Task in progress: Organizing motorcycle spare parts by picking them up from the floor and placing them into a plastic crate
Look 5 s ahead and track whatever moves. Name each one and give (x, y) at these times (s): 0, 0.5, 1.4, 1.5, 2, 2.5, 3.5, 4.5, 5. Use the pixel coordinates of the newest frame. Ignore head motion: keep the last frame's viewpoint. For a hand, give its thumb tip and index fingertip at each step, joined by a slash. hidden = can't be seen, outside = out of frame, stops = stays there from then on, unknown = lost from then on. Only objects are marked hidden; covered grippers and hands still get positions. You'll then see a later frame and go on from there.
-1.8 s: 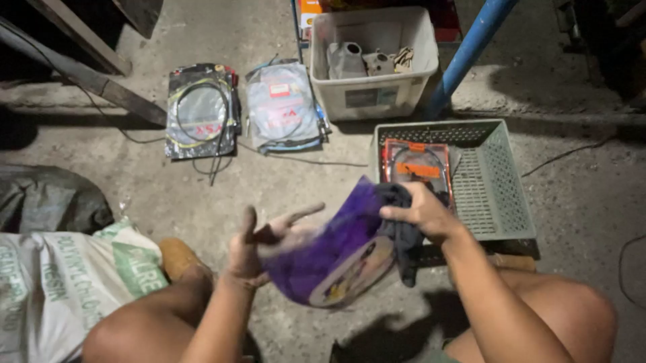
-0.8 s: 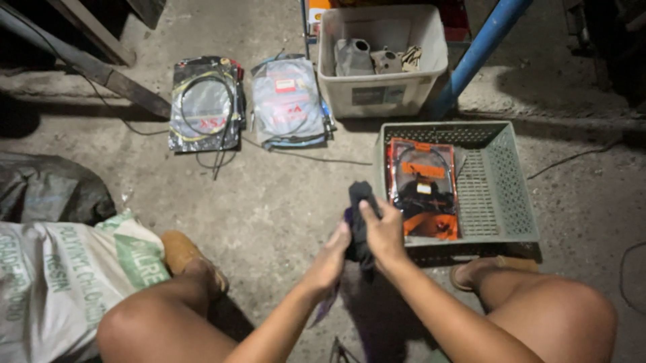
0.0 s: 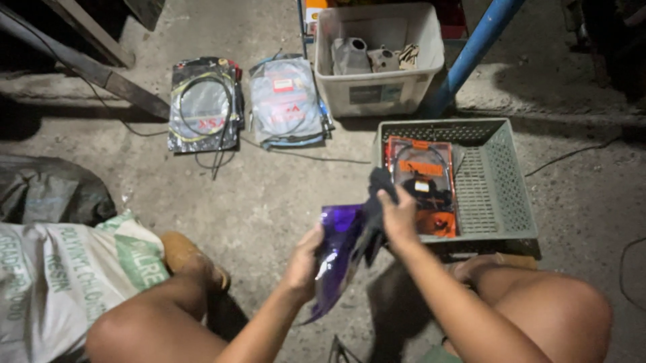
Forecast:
purple Planet cable packet: (338, 254) (326, 245) (337, 241) (336, 242) (339, 246) (327, 251) (333, 244) (350, 293) (324, 306)
dark cloth rag: (376, 214) (387, 231) (391, 213) (390, 213) (382, 216) (337, 244) (424, 247) (366, 230) (358, 250)
left hand: (322, 225)/(332, 222) (303, 204)/(313, 203) (312, 212)/(321, 213) (307, 211)/(319, 213) (310, 222)/(325, 224) (312, 225)/(323, 227) (272, 202)/(299, 201) (339, 244)/(344, 209) (342, 274)/(358, 245)
right hand: (380, 193)/(379, 188) (374, 206)/(377, 203) (392, 194)/(405, 183) (396, 192)/(403, 186) (382, 197)/(389, 195) (349, 252)/(338, 232) (417, 209)/(413, 215) (388, 211)/(382, 197) (365, 228)/(374, 214)

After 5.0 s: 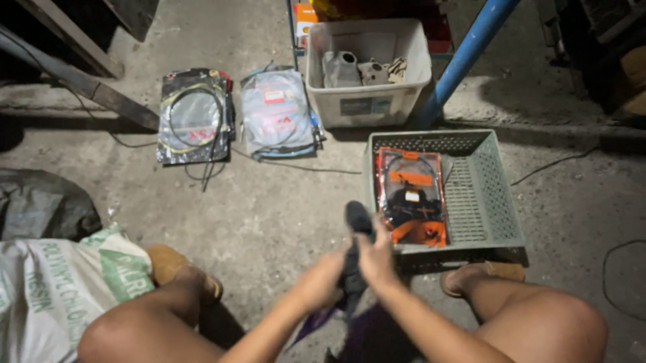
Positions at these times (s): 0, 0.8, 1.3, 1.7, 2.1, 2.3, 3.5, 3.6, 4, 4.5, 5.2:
purple Planet cable packet: (321, 315) (324, 244) (307, 244) (349, 201) (275, 201) (242, 165) (311, 217) (311, 219) (296, 216) (291, 193) (291, 180)
dark cloth rag: (354, 257) (358, 275) (376, 282) (375, 268) (376, 283) (390, 258) (349, 255) (344, 258) (368, 243) (342, 241) (349, 230)
left hand: (339, 282)/(354, 252) (312, 247)/(330, 211) (333, 257)/(341, 262) (312, 228)/(309, 222) (315, 207)/(311, 216) (317, 192)/(311, 224) (339, 231)/(343, 222) (334, 227)/(341, 223) (342, 248)/(355, 259) (326, 231)/(354, 221) (311, 225)/(331, 216)
right hand: (361, 234)/(369, 221) (360, 241)/(351, 247) (351, 232)/(348, 231) (374, 214)/(371, 209) (349, 246)/(356, 260) (375, 224)/(375, 226) (350, 239)/(353, 222) (345, 246)/(345, 222) (368, 217)/(378, 199) (320, 269)/(335, 231) (341, 247)/(350, 223)

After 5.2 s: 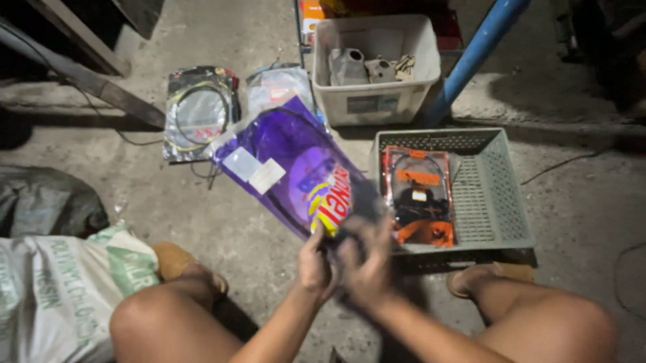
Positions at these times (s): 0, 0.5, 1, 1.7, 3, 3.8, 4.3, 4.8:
purple Planet cable packet: (298, 176) (308, 184) (314, 190) (312, 177) (322, 178) (349, 196) (337, 196) (317, 180)
dark cloth rag: (355, 227) (338, 243) (408, 235) (381, 244) (348, 227) (388, 221) (394, 228) (377, 246)
left hand: (317, 221)/(337, 214) (317, 224)/(337, 217) (297, 220)/(303, 209) (250, 196)/(304, 177) (327, 223)/(341, 216) (343, 237)/(363, 220) (308, 216)/(331, 207) (243, 188)/(287, 193)
right hand: (347, 244)/(356, 220) (340, 269)/(335, 246) (387, 208)/(384, 192) (354, 228)/(360, 211) (345, 230)/(348, 209) (379, 204)/(382, 186) (399, 212)/(411, 195) (374, 219)/(365, 218)

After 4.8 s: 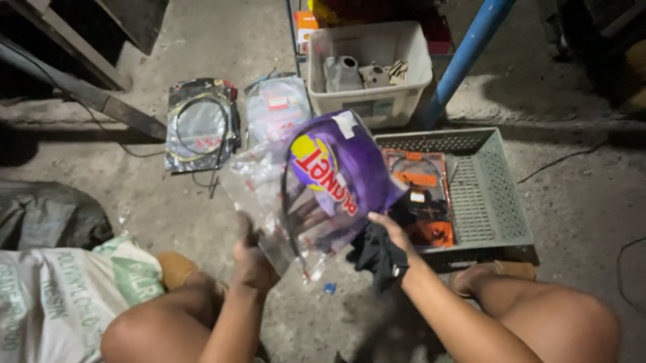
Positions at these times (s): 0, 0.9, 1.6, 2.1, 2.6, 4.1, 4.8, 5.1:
purple Planet cable packet: (315, 189) (294, 175) (336, 179) (288, 193) (287, 176) (330, 194) (370, 221) (380, 247)
dark cloth rag: (378, 252) (383, 229) (334, 228) (376, 236) (363, 278) (411, 263) (422, 260) (429, 257)
left hand: (242, 200)/(285, 203) (315, 222)/(319, 210) (305, 209)/(324, 200) (238, 198)/(265, 183) (283, 225)/(288, 222) (285, 215)/(291, 209) (329, 248)/(324, 243) (346, 259)/(340, 258)
right hand: (374, 224)/(365, 224) (394, 196)/(385, 191) (339, 234)/(341, 222) (377, 231)/(377, 209) (355, 233)/(357, 245) (403, 208)/(388, 216) (403, 236)/(413, 242) (411, 245)/(413, 243)

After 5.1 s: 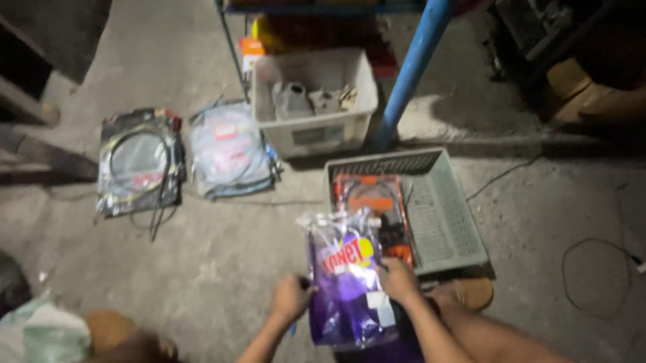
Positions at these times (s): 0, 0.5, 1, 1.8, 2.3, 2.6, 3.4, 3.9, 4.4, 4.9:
purple Planet cable packet: (348, 274) (347, 248) (379, 211) stops
dark cloth rag: (396, 282) (406, 276) (413, 240) (321, 258) (317, 261) (305, 244) (304, 233) (293, 226) (305, 255) (330, 305)
grey YSK cable packet: (229, 148) (229, 148) (229, 148) (229, 148) (229, 148) (229, 148) (269, 177) (263, 178) (275, 211) (296, 252)
stack of blue cable packets: hidden hidden hidden hidden hidden hidden (216, 144) (207, 144) (218, 166) (256, 214)
left hand: (313, 291)/(307, 290) (333, 275)/(324, 266) (323, 305)/(327, 296) (293, 239)/(298, 240) (272, 249)/(276, 251) (265, 238)/(266, 239) (253, 203)/(238, 203) (252, 209)/(246, 212) (259, 250)/(256, 257) (267, 290)/(257, 289)
right hand: (378, 270)/(380, 268) (376, 255)/(380, 250) (419, 227)/(423, 229) (327, 231)/(330, 234) (316, 232)/(319, 229) (306, 219)/(305, 214) (305, 196)/(315, 193) (284, 194)/(304, 192) (307, 230)/(310, 230) (334, 275)/(346, 263)

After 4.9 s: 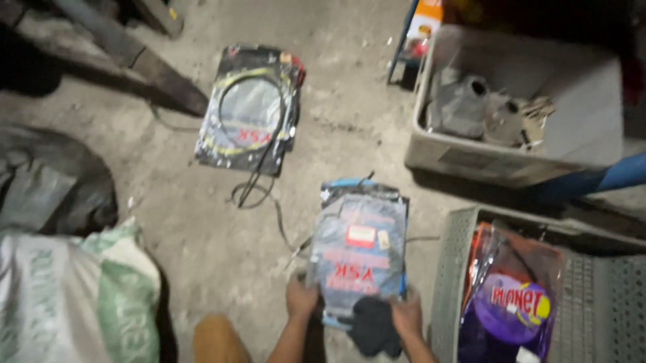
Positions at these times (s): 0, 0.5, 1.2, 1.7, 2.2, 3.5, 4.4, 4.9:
dark cloth rag: (374, 326) (378, 343) outside outside outside outside outside outside
grey YSK cable packet: (358, 252) (357, 345) hidden hidden hidden hidden hidden hidden
stack of blue cable packets: (359, 247) (361, 343) hidden hidden hidden hidden hidden hidden
left hand: (315, 283)/(304, 274) (311, 283)/(303, 280) (322, 340)/(318, 315) outside/(335, 359) outside outside outside outside/(336, 335)
right hand: (391, 297)/(408, 287) (399, 305)/(410, 293) (464, 354)/(449, 344) outside outside outside outside outside

